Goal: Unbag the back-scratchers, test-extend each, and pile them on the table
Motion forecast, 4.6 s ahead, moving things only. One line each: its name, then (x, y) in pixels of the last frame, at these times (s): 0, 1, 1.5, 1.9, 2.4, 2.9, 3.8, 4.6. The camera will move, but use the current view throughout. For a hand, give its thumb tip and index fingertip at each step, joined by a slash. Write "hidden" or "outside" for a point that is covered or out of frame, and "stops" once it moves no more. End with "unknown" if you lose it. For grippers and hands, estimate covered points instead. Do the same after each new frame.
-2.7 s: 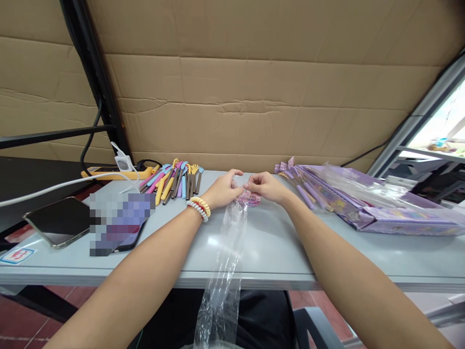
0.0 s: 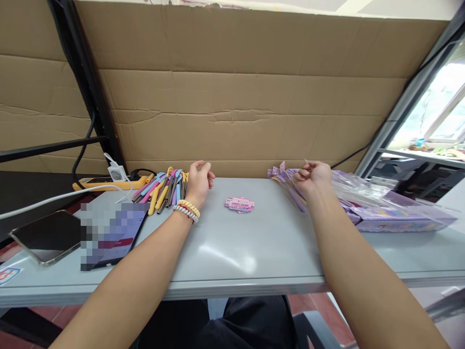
clear plastic bag: hidden hidden hidden hidden hidden (275, 163) (232, 188) (207, 166)
purple telescopic back-scratcher: hidden hidden hidden hidden hidden (276, 165) (227, 187) (203, 167)
purple handle sleeve: hidden hidden hidden hidden hidden hidden (233, 205) (221, 177)
left hand: (209, 163)/(205, 162) (225, 179)/(224, 177) (228, 182)/(228, 179) (229, 183)/(229, 180) (229, 185)/(229, 182) (229, 184)/(229, 182) (230, 171)/(228, 183) (199, 159)/(204, 166)
right hand: (304, 161)/(310, 164) (276, 169)/(283, 173) (283, 192)/(287, 188) (282, 178)/(287, 177) (283, 185)/(288, 186) (280, 167)/(277, 169) (247, 179)/(245, 183) (248, 183)/(249, 184)

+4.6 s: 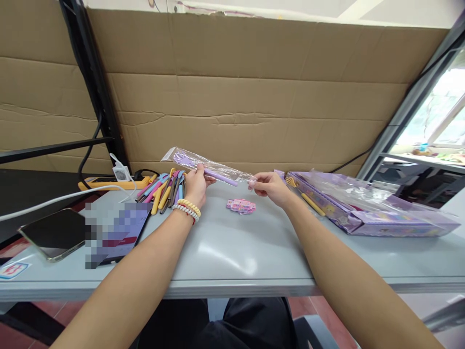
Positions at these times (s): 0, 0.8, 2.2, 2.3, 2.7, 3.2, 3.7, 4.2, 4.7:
clear plastic bag: (209, 168) (215, 168) (222, 166) (222, 166) (223, 165) (223, 172) (196, 159) (229, 234) (209, 233)
purple telescopic back-scratcher: (206, 169) (214, 169) (229, 168) (229, 169) (238, 167) (235, 178) (262, 164) (273, 162) (281, 168)
purple handle sleeve: (223, 178) (231, 177) (246, 172) (246, 173) (258, 169) (251, 182) (274, 172) (279, 179) (282, 188)
left hand: (201, 161)/(207, 168) (217, 167)/(213, 172) (203, 159)/(206, 165) (202, 159)/(205, 165) (199, 159)/(205, 160) (207, 164)/(211, 168) (175, 165)/(178, 163) (224, 188)/(221, 191) (223, 198)/(228, 186)
right hand: (249, 184)/(250, 186) (244, 184)/(242, 183) (257, 169)/(261, 174) (255, 172)/(258, 176) (269, 163)/(271, 170) (255, 185)/(258, 188) (272, 169)/(272, 175) (269, 163)/(271, 170) (279, 154)/(275, 169)

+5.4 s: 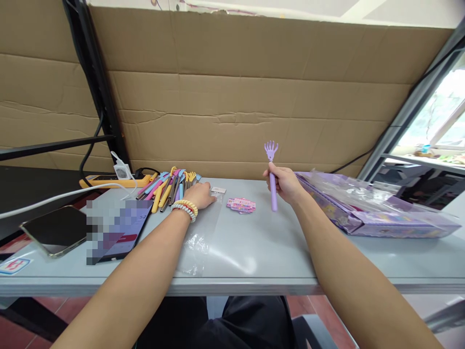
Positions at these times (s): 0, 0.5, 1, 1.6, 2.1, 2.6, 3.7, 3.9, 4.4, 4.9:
purple telescopic back-scratcher: (272, 174) (258, 176) (246, 178) (240, 181) (252, 165) (278, 165) (246, 173) (239, 176) (255, 172) (254, 173)
purple handle sleeve: (273, 193) (243, 183) (232, 184) (221, 178) (213, 174) (196, 168) (227, 178) (222, 181) (241, 181) (244, 185)
left hand: (215, 198)/(209, 190) (233, 186)/(231, 191) (231, 189)/(237, 183) (236, 187)/(240, 184) (218, 173)/(218, 175) (193, 171)/(200, 168) (219, 180)/(215, 184) (223, 184)/(217, 188) (248, 189)/(238, 189) (256, 192)/(253, 183)
right hand: (266, 162)/(266, 176) (252, 172)/(253, 176) (241, 178)/(237, 181) (242, 173)/(243, 181) (290, 148)/(289, 161) (391, 159)/(363, 162) (276, 152)/(264, 166) (252, 163)/(244, 174) (247, 167)/(243, 175) (244, 170)/(250, 181)

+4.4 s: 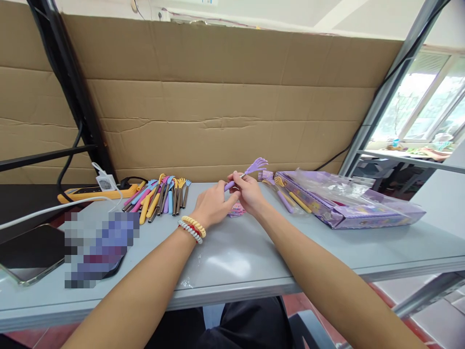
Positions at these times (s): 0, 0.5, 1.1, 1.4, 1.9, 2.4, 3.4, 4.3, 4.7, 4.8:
purple telescopic back-scratcher: (243, 175) (241, 177) (255, 179) (258, 177) (264, 176) (264, 175) (273, 163) (278, 166) (276, 167) (274, 164)
purple handle sleeve: (230, 185) (232, 189) (238, 194) (240, 193) (242, 194) (241, 191) (236, 192) (241, 196) (240, 196) (238, 194)
left hand: (237, 192)/(228, 192) (244, 195)/(242, 186) (255, 205)/(243, 195) (258, 210)/(248, 192) (259, 208)/(242, 200) (263, 209)/(239, 203) (248, 206)/(236, 203) (254, 200)/(240, 210) (256, 203)/(239, 206) (256, 204)/(239, 202)
right hand: (234, 171)/(231, 179) (230, 175)/(237, 184) (234, 173)/(253, 187) (239, 176)/(258, 185) (245, 176)/(264, 183) (248, 172)/(267, 181) (249, 164)/(259, 178) (246, 174)/(264, 179) stops

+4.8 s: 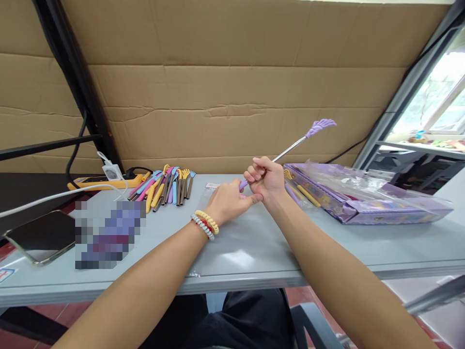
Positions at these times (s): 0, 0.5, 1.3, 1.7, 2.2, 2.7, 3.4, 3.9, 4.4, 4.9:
purple telescopic back-scratcher: (283, 154) (285, 154) (282, 151) (289, 151) (293, 157) (294, 149) (298, 157) (316, 138) (308, 153) (315, 147)
left hand: (262, 196)/(244, 193) (260, 197)/(246, 197) (261, 197)/(241, 192) (260, 198)/(248, 194) (261, 190)/(240, 200) (262, 198)/(242, 189) (258, 197)/(235, 204) (260, 202)/(242, 192) (256, 198)/(233, 202) (247, 195)/(234, 196)
right hand: (253, 160)/(269, 170) (245, 164)/(267, 175) (257, 160)/(268, 170) (245, 166)/(266, 176) (255, 161)/(271, 172) (251, 163)/(265, 173) (258, 160)/(270, 174) (241, 160)/(252, 178) (265, 148)/(266, 177) (275, 143)/(275, 170)

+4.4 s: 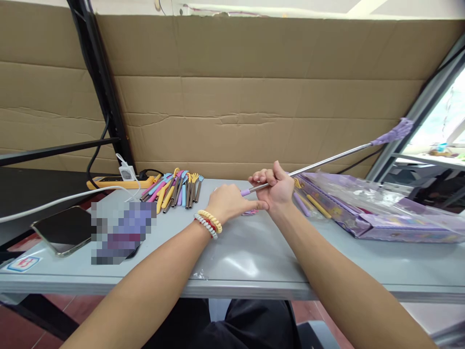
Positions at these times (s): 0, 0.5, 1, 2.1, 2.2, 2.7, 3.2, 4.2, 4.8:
purple telescopic back-scratcher: (320, 163) (327, 158) (291, 135) (274, 130) (273, 130) (274, 137) (275, 174) (252, 183) (223, 181)
purple handle sleeve: (244, 193) (242, 193) (243, 175) hidden hidden hidden hidden hidden hidden
left hand: (265, 205)/(241, 207) (256, 202)/(242, 202) (242, 180)/(247, 178) (177, 181)/(170, 181) (177, 181)/(171, 181) (239, 180)/(240, 184) (238, 177)/(229, 196) (240, 183)/(231, 196) (217, 187)/(217, 188)
right hand: (276, 156)/(275, 185) (286, 152)/(285, 178) (286, 153)/(268, 176) (266, 158)/(261, 180) (265, 158)/(261, 180) (268, 163)/(257, 185) (308, 149)/(285, 164) (263, 164)/(265, 173) (269, 167)/(267, 173)

